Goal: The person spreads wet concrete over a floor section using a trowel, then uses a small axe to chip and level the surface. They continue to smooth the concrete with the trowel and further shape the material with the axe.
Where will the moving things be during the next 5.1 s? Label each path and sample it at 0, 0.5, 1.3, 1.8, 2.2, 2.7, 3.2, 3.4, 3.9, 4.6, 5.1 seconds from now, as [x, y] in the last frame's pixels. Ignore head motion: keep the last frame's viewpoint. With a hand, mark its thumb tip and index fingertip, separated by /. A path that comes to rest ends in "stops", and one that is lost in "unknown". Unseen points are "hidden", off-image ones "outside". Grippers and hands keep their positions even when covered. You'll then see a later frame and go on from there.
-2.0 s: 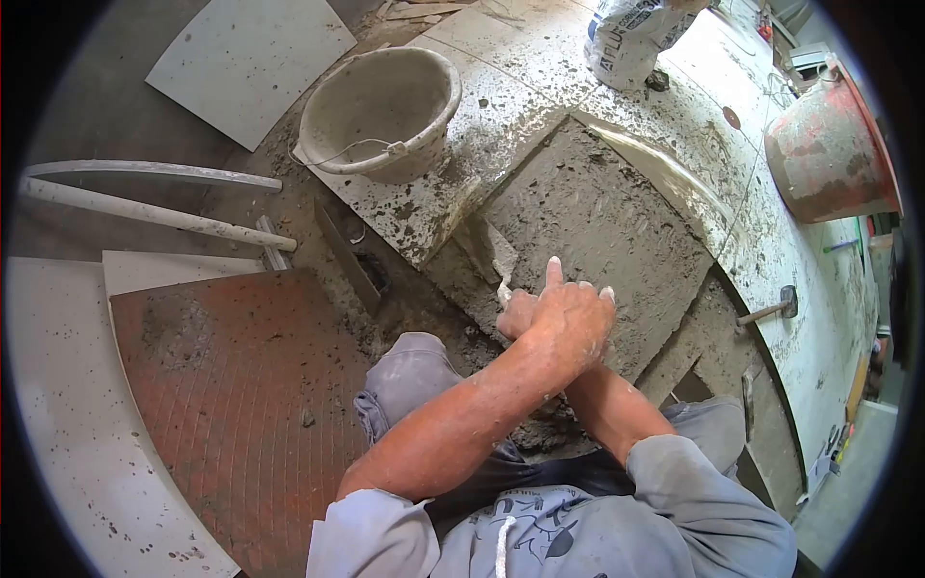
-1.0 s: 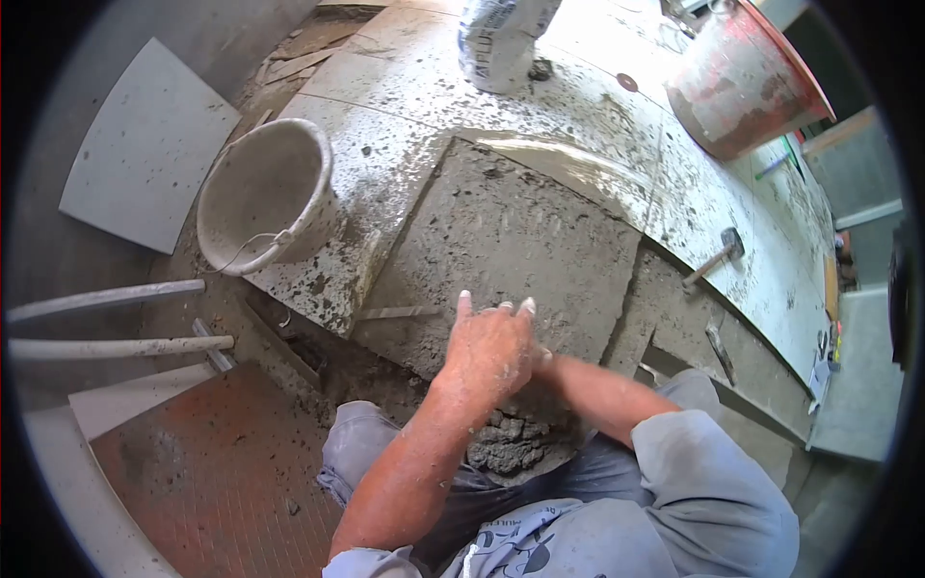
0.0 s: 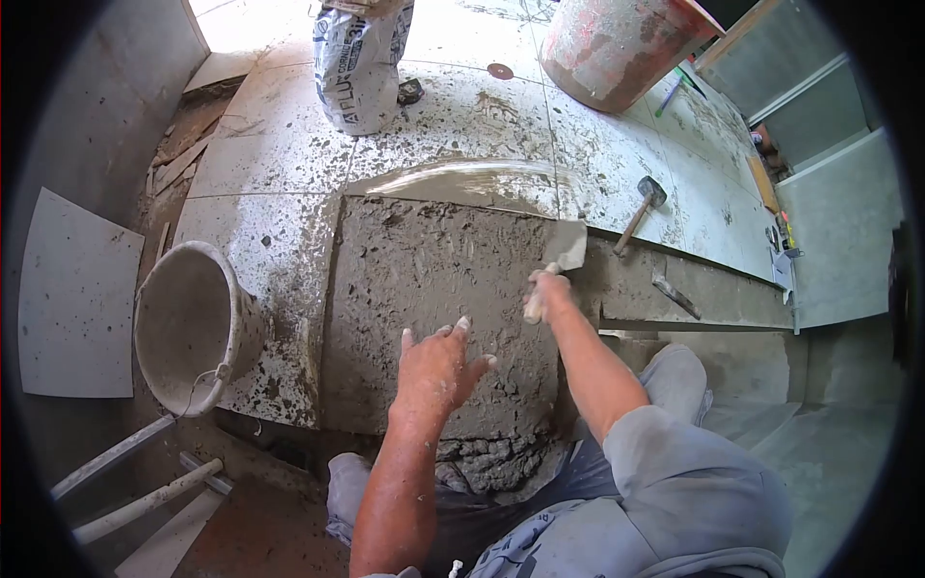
metal trowel with pale handle: [562, 254] [564, 260] [489, 252] [477, 254] [507, 252] [531, 223] [397, 193] [392, 191] [389, 303] [373, 195] [461, 202]
left hand: [489, 363]/[459, 323] [500, 360]/[472, 317] [499, 355]/[470, 314] [491, 357]/[461, 313] [464, 360]/[430, 313] [456, 374]/[425, 330] [447, 374]/[405, 338] [451, 398]/[402, 365] [494, 429]/[433, 406] [547, 474]/[474, 460] [542, 445]/[465, 429]
right hand: [524, 279]/[525, 279] [536, 277]/[536, 278] [470, 281]/[471, 284] [470, 290]/[471, 291] [486, 289]/[494, 286] [515, 256]/[519, 261] [437, 226]/[440, 220] [439, 224]/[441, 218] [446, 299]/[438, 282] [416, 195]/[410, 186] [521, 213]/[519, 207]

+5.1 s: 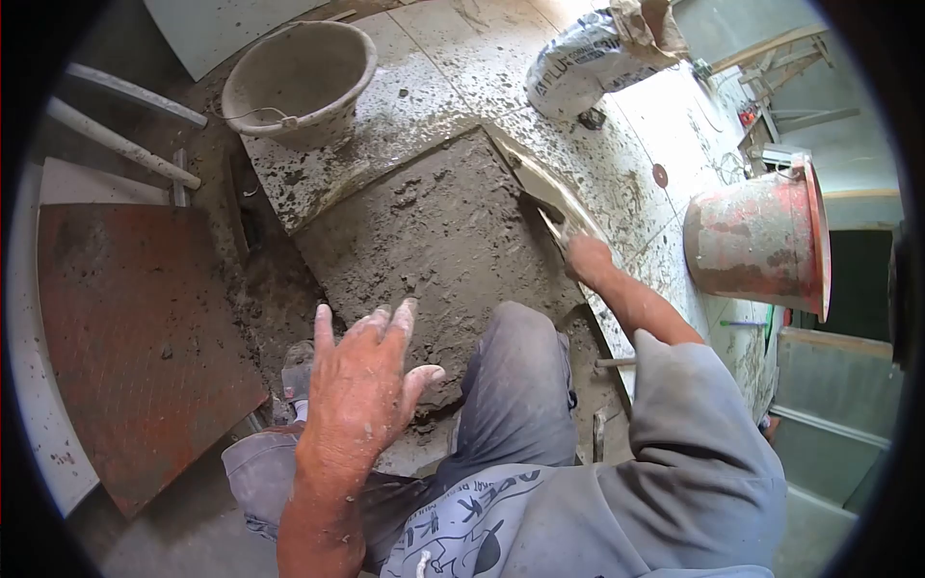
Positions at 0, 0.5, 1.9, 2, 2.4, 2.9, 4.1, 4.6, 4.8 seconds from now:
metal trowel with pale handle: [546, 212] [594, 298] [533, 177] [527, 181] [508, 196] [506, 155] [379, 225] [334, 244] [305, 255]
left hand: [437, 380]/[407, 311] [407, 388]/[375, 319] [391, 337]/[366, 267] [388, 344]/[366, 275] [374, 344]/[352, 273] [349, 357]/[330, 283] [368, 364]/[351, 305] [375, 364]/[356, 307] [377, 364]/[357, 307]
right hand: [573, 262]/[576, 257] [610, 349]/[619, 335] [543, 234]/[547, 224] [541, 232]/[546, 222] [504, 246]/[507, 242] [509, 200]/[515, 197] [374, 288]/[381, 283] [372, 344]/[374, 316] [324, 331]/[329, 294]

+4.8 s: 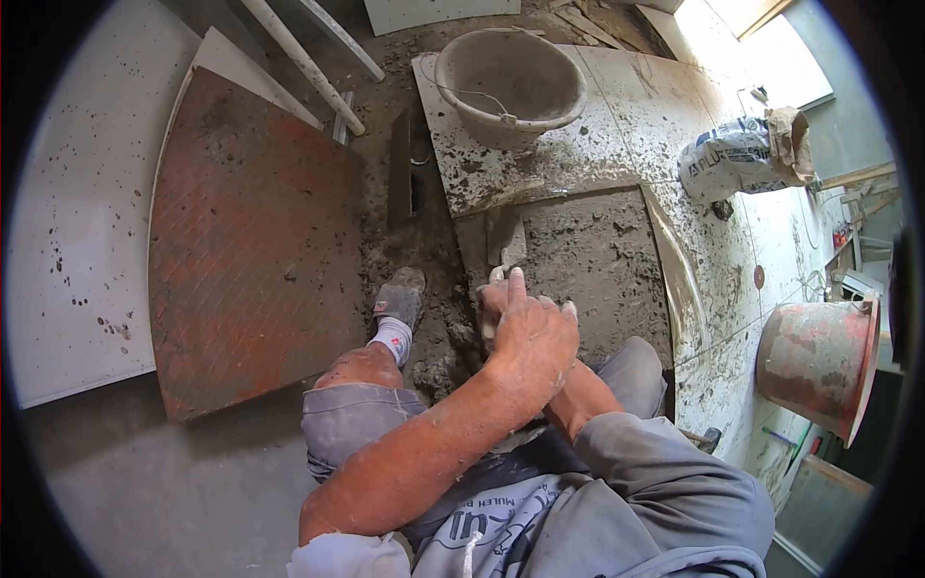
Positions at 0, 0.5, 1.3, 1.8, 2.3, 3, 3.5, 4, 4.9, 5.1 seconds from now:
metal trowel with pale handle: [506, 244] [480, 253] [465, 264] [584, 244] [651, 234] [625, 237] [561, 253] [519, 247] [535, 267] [550, 257]
left hand: [561, 361]/[558, 308] [564, 333]/[566, 309] [561, 325]/[553, 319] [580, 340]/[582, 286] [565, 375]/[570, 322] [572, 367]/[575, 315] [581, 357]/[582, 306] [576, 352]/[575, 310] [583, 347]/[579, 338] [579, 349]/[574, 342]
right hand: [500, 317]/[513, 287] [482, 318]/[500, 290] [503, 295]/[520, 281] [549, 300]/[561, 293] [637, 272]/[641, 272] [601, 269]/[599, 275] [549, 298]/[555, 300] [526, 324]/[530, 329] [507, 341]/[513, 347] [506, 330]/[511, 336]

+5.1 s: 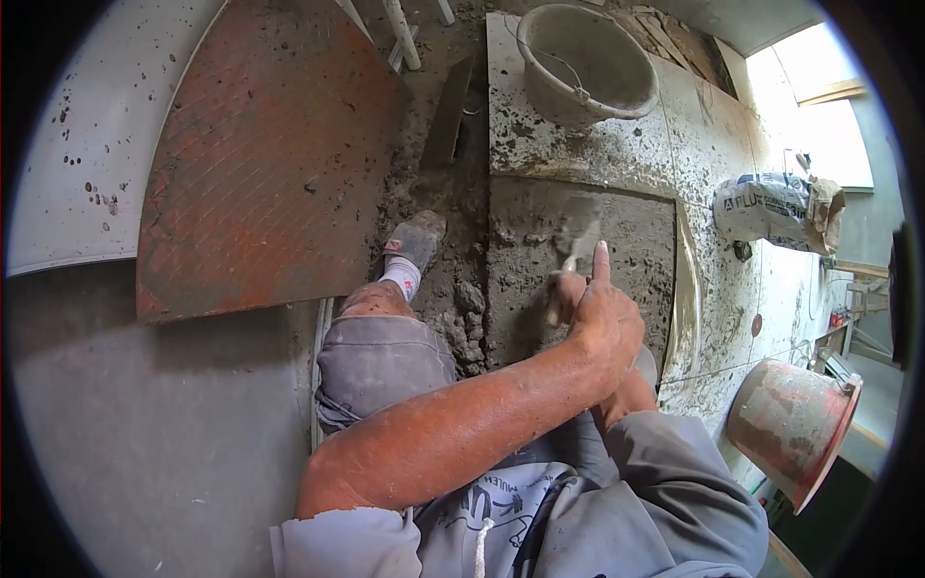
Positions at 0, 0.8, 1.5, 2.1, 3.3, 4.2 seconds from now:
metal trowel with pale handle: [578, 241] [496, 235] [617, 247] [665, 275] [594, 308] [598, 321]
left hand: [606, 336]/[600, 328] [603, 332]/[603, 316] [614, 333]/[627, 285] unknown
right hand: [515, 301]/[519, 309] [506, 300]/[519, 290] [603, 306]/[618, 301] [638, 317]/[640, 315] [587, 362]/[591, 355] [572, 366]/[570, 364]

